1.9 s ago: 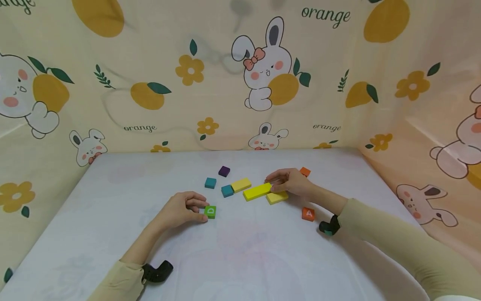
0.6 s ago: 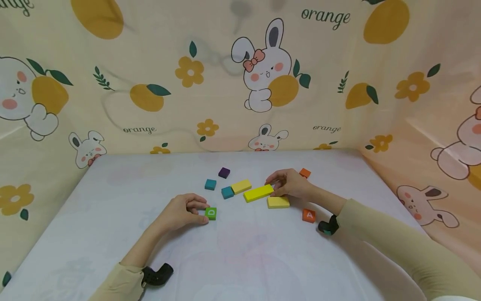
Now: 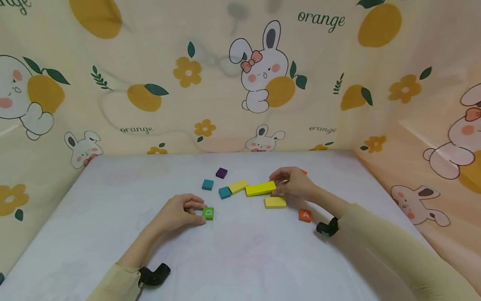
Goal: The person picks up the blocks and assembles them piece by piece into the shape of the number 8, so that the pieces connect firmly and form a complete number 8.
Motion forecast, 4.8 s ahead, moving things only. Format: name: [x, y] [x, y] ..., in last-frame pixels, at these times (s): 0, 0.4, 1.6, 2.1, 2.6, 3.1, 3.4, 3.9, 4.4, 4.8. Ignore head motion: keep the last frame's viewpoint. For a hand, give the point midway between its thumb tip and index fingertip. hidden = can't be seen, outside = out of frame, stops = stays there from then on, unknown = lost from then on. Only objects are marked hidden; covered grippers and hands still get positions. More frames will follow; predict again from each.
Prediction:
long bright yellow block: [261, 189] [263, 189] [232, 219] stops
right hand: [275, 186] [278, 189] [248, 216] stops

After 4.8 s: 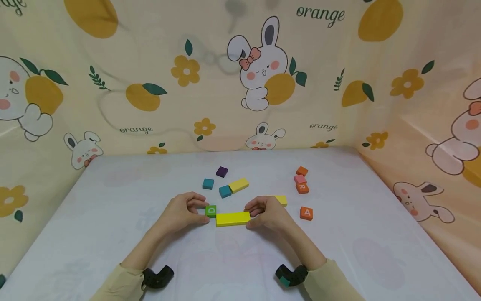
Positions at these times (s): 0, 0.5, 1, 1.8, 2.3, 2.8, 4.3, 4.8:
teal square block: [208, 183] [208, 183] [208, 183] [208, 183] [209, 183] [209, 184] [201, 179] [205, 218]
left hand: [213, 209] [200, 189] [203, 177] [210, 178] [210, 179] [210, 180] [203, 178] [208, 214]

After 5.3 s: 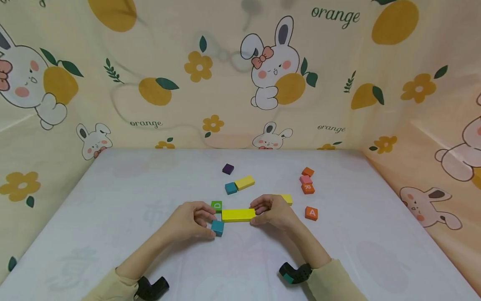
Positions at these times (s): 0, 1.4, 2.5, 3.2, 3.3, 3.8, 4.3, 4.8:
right hand: [255, 213] [254, 214] [254, 214] [269, 203] [283, 201] [318, 203] [315, 208] [315, 211]

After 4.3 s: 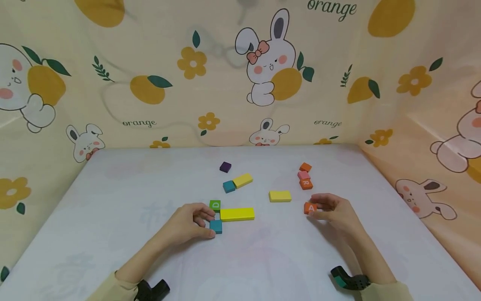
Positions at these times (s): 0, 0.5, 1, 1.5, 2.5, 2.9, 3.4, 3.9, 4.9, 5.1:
orange letter A block: [310, 208] [310, 208] [310, 208] [311, 209] [309, 209] [301, 211] [291, 215] [281, 216] [257, 204] [257, 203]
right hand: [313, 204] [314, 207] [314, 207] [315, 208] [312, 208] [305, 209] [296, 213] [284, 214] [262, 202] [263, 202]

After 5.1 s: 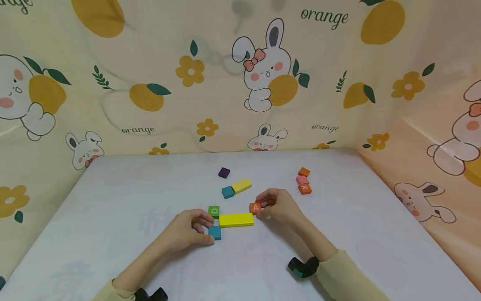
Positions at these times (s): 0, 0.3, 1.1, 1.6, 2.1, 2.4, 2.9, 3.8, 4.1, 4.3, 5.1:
right hand: [261, 207] [261, 206] [261, 207] [262, 207] [283, 195] [303, 188] [321, 183] [312, 189] [312, 188] [312, 188] [309, 191]

